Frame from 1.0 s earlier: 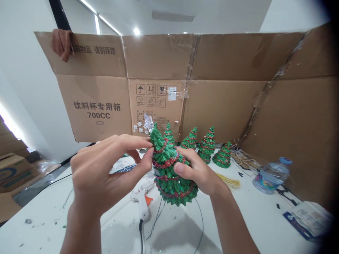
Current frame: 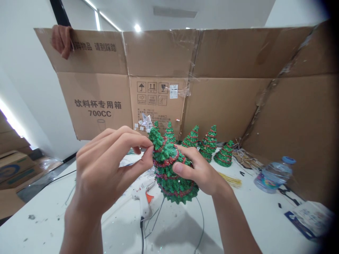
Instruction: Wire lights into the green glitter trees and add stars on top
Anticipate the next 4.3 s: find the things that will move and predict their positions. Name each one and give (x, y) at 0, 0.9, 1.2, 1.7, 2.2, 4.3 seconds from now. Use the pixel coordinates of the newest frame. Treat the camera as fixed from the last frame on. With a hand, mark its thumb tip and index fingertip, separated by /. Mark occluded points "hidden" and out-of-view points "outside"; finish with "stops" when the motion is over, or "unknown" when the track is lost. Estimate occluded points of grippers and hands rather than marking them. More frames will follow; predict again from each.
green glitter tree with red garland and star: (171, 171) (170, 173) (170, 173) (170, 174) (144, 188) (109, 209)
white hot glue gun with orange trigger: (142, 193) (142, 193) (142, 193) (142, 193) hidden (149, 201)
left hand: (147, 146)/(151, 150) (148, 149)/(152, 155) (149, 150)/(153, 153) (149, 152)/(159, 150) (149, 181)/(151, 152) (103, 181)/(114, 189)
right hand: (168, 166)/(167, 166) (170, 165)/(168, 167) (170, 167)/(164, 166) (174, 162)/(161, 164) unknown

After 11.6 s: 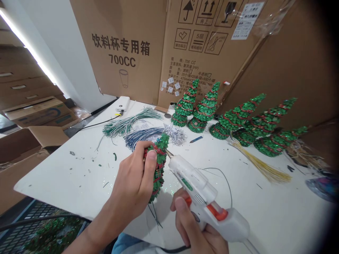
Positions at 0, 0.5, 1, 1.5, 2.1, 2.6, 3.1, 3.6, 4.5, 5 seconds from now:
green glitter tree with red garland and star: (158, 169) (158, 170) (147, 171) (137, 177) (154, 177) (262, 146) (337, 148) (328, 149) hidden (329, 152)
white hot glue gun with orange trigger: hidden hidden hidden (176, 187) (182, 204) stops
left hand: (151, 150)/(155, 150) (151, 149)/(154, 150) (142, 140)/(141, 159) (129, 130)/(141, 146) (145, 126)/(158, 138) unknown

